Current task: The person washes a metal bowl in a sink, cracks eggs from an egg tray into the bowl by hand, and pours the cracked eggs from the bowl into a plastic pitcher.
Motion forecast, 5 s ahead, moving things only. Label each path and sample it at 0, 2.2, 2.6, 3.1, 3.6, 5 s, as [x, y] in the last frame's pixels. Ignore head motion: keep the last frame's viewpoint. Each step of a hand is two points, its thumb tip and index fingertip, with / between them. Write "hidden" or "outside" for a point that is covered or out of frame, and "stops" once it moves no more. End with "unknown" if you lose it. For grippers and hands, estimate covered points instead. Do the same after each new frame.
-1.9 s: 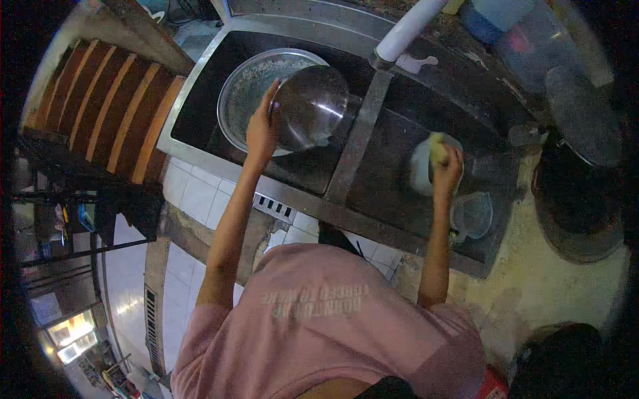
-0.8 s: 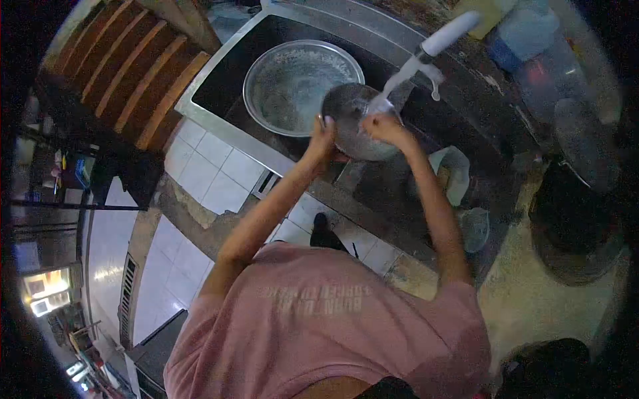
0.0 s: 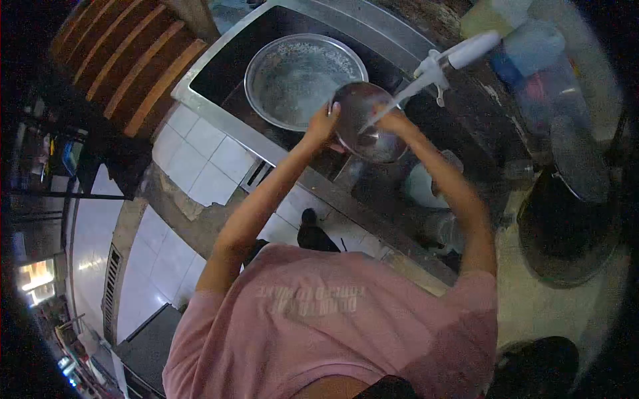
small steel mixing bowl: [369, 122] [253, 50] [110, 160] [76, 200] [53, 244] [45, 257]
left hand: [337, 101]/[339, 104] [226, 78]/[240, 54] [110, 182]/[105, 174] [135, 289]/[135, 288] [135, 295]/[140, 295] [69, 299]/[71, 301]
right hand: [358, 122]/[355, 114] [414, 104]/[416, 102] [123, 143]/[120, 145] [71, 177]/[75, 183] [47, 230]/[52, 233] [39, 252]/[42, 250]

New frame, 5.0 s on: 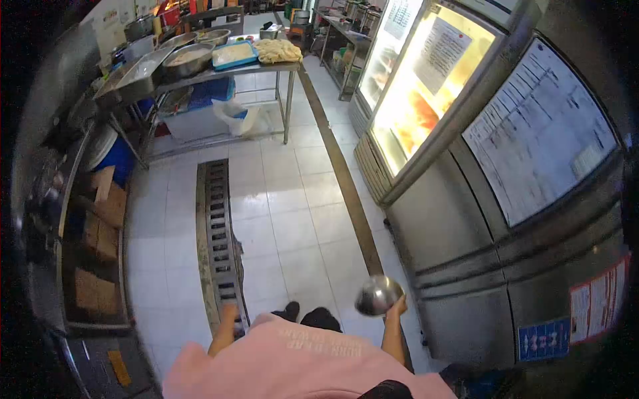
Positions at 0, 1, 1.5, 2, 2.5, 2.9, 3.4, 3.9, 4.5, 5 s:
small steel mixing bowl: [378, 296] [341, 91] [349, 60] [320, 42] [297, 28] [263, 30] [232, 31] [196, 36] [159, 33] [146, 46]
left hand: [239, 304]/[234, 303] [351, 63]/[346, 58] [341, 23]/[339, 23] [317, 13]/[312, 13] [291, 6]/[285, 6] [258, 6]/[252, 8] [228, 17]/[223, 18] [193, 21]/[190, 21] [170, 56]/[173, 56] [162, 56]/[165, 58]
right hand: [407, 290]/[401, 291] [355, 81]/[354, 89] [352, 53]/[352, 58] [325, 35]/[324, 39] [292, 22]/[294, 25] [256, 27]/[259, 28] [228, 25]/[230, 27] [192, 30]/[194, 33] [165, 26]/[163, 28] [154, 40]/[152, 40]

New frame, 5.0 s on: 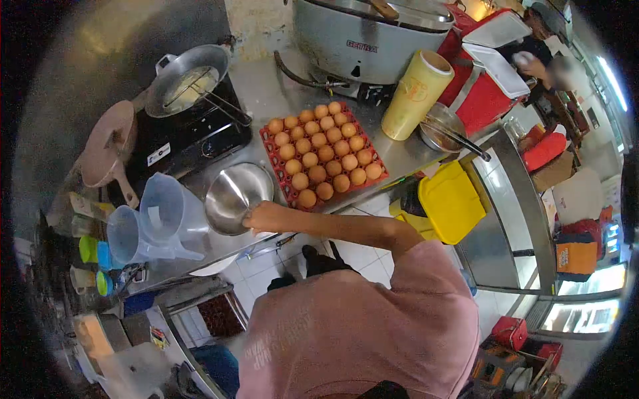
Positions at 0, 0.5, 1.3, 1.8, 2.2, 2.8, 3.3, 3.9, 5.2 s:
brown egg: [308, 199] [308, 199] [305, 198] [257, 234] [236, 231] [224, 224] [232, 197] [213, 186] [219, 187]
brown egg: [324, 191] [324, 191] [324, 191] [324, 191] [322, 189] [309, 206] [251, 177] [253, 166] [241, 172]
left hand: [247, 303]/[254, 308] [239, 289]/[242, 295] [235, 259]/[239, 264] [246, 226]/[259, 223] [224, 229]/[234, 224] [212, 218]/[224, 214] [216, 189]/[229, 188] [197, 182]/[214, 177] [218, 188]/[226, 183]
right hand: [257, 237]/[253, 225] [343, 261]/[354, 255] [308, 204]/[304, 184] [285, 232]/[282, 215] [320, 194]/[319, 177] [308, 195]/[305, 193] [238, 185]/[245, 171] [254, 159]/[246, 156] [227, 186]/[221, 177]

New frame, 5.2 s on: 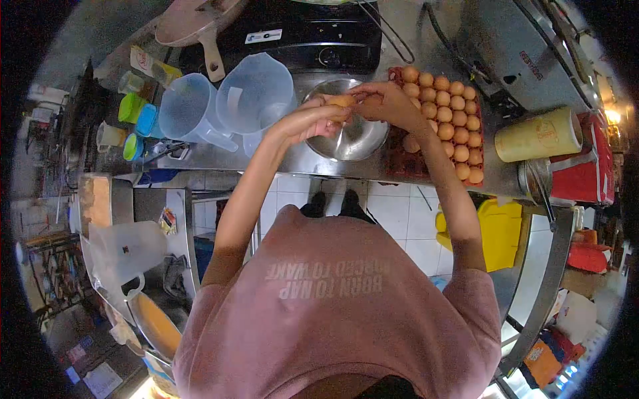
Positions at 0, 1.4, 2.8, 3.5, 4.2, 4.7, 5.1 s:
yellow pedal trash bin: [486, 233] [486, 233] [486, 233] [497, 237] [469, 242] [468, 249] [468, 249]
brown egg: [339, 105] [339, 106] [456, 173] [453, 222] [401, 228] [412, 222] [436, 245]
brown egg: [371, 103] [376, 96] [494, 234] [473, 246] [434, 249] [388, 277] [413, 277]
left hand: [347, 107]/[354, 106] [339, 121]/[343, 92] [450, 187]/[454, 159] [459, 226]/[447, 215] [401, 235]/[400, 218] [409, 230]/[411, 216] [434, 246]/[435, 232]
right hand: [354, 109]/[348, 95] [364, 107]/[358, 97] [501, 225]/[496, 216] [472, 250]/[473, 244] [440, 250]/[438, 245] [392, 271]/[387, 263] [419, 271]/[411, 267]

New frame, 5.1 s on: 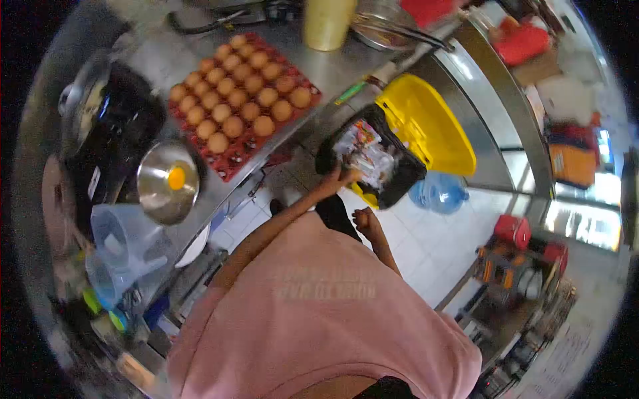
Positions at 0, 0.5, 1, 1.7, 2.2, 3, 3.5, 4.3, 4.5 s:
brown egg: [360, 218] [285, 152] [165, 218] [154, 188] [148, 200] [147, 199] [149, 193] [139, 207] [143, 201]
brown egg: [218, 143] [218, 143] [216, 143] [154, 157] [160, 155] [160, 168] [157, 167] [135, 169] [153, 178]
left hand: [350, 178]/[343, 165] [270, 169]/[272, 157] [156, 225]/[162, 212] [143, 191]/[150, 178] [137, 201]/[149, 190] [152, 191]/[146, 183] [155, 188]/[144, 179] [144, 199]/[133, 190] [150, 195]/[143, 186]
right hand: [365, 206]/[355, 209] [288, 161]/[283, 138] [218, 146]/[198, 134] [148, 176]/[139, 159] [150, 160]/[148, 158] [157, 182]/[151, 166] [158, 174]/[147, 164] [143, 171]/[119, 184] [161, 188]/[134, 193]

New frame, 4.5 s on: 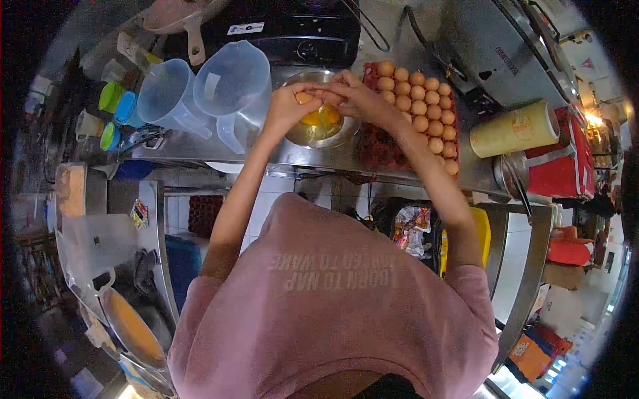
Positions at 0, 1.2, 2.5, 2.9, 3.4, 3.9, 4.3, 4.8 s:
brown egg: [304, 97] [308, 108] [307, 108] [306, 104] [300, 102] [301, 94] [320, 105] [346, 106]
brown egg: [420, 157] [423, 161] [344, 94] [335, 97] [335, 93] [330, 86] [344, 103] [435, 205]
left hand: [320, 102]/[316, 88] [306, 95]/[312, 102] [316, 96]/[317, 97] [321, 108]/[322, 92] [313, 107]/[314, 94] [316, 98]/[312, 85] [341, 111]/[333, 99] [368, 113]/[363, 99]
right hand: [334, 109]/[317, 85] [429, 174]/[437, 162] [346, 93]/[336, 94] [330, 104]/[332, 94] [332, 105]/[333, 85] [337, 97]/[322, 75] [337, 116]/[339, 91] [428, 205]/[440, 197]

